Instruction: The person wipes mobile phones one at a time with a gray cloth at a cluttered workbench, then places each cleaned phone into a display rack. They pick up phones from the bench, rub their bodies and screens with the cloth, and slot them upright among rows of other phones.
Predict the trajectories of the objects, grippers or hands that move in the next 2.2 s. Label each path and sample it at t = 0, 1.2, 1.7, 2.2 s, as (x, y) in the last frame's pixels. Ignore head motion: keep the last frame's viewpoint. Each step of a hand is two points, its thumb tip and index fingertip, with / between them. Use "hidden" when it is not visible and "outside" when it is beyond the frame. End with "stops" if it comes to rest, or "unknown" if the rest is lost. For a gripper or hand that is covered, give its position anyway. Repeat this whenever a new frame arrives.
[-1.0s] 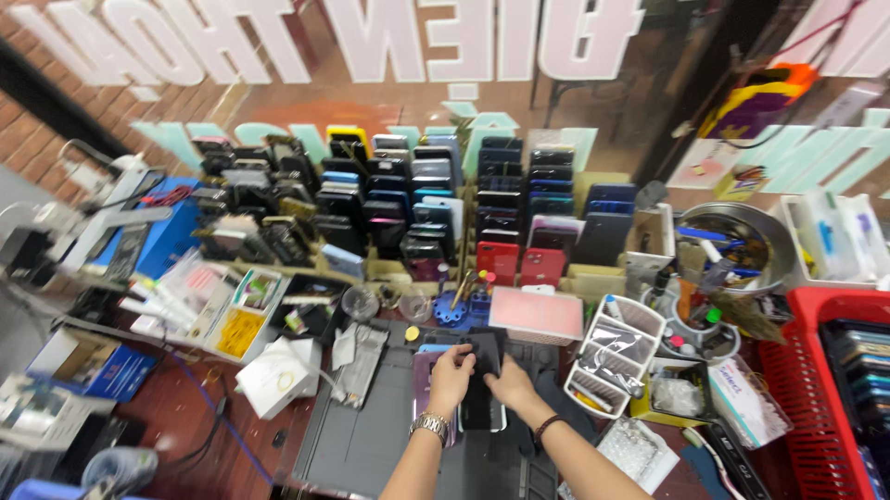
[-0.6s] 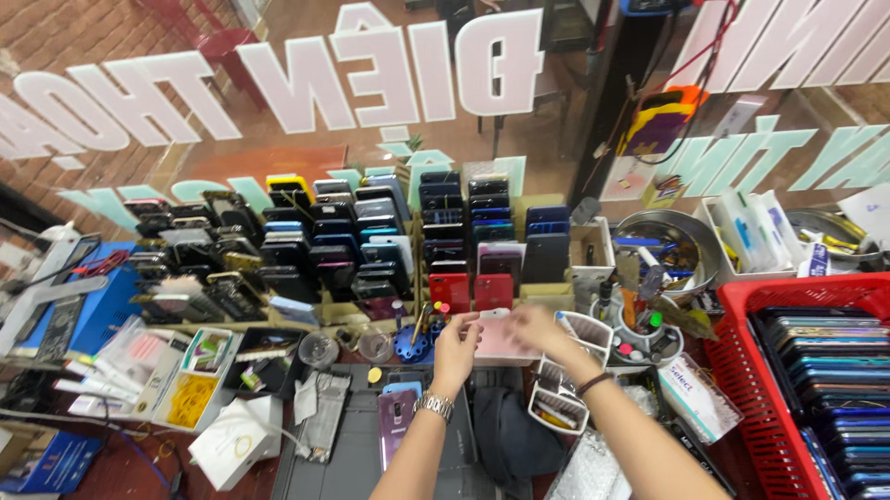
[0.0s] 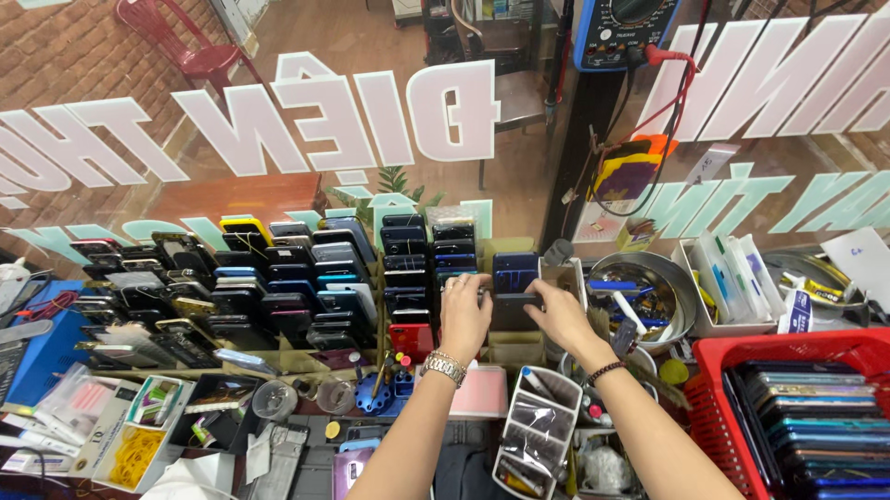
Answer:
dark gray phone with three camera lenses: (513, 311) (476, 343) (426, 363) (319, 452)
bundle of glossy blue phones: (515, 272) (512, 287) (488, 300) (398, 423)
left hand: (489, 294)/(488, 280) (470, 340)/(473, 329) (416, 348)/(419, 340) (320, 437)/(296, 426)
right hand: (526, 307)/(531, 293) (522, 292)/(523, 269) (512, 276)/(512, 258) (420, 377)/(416, 374)

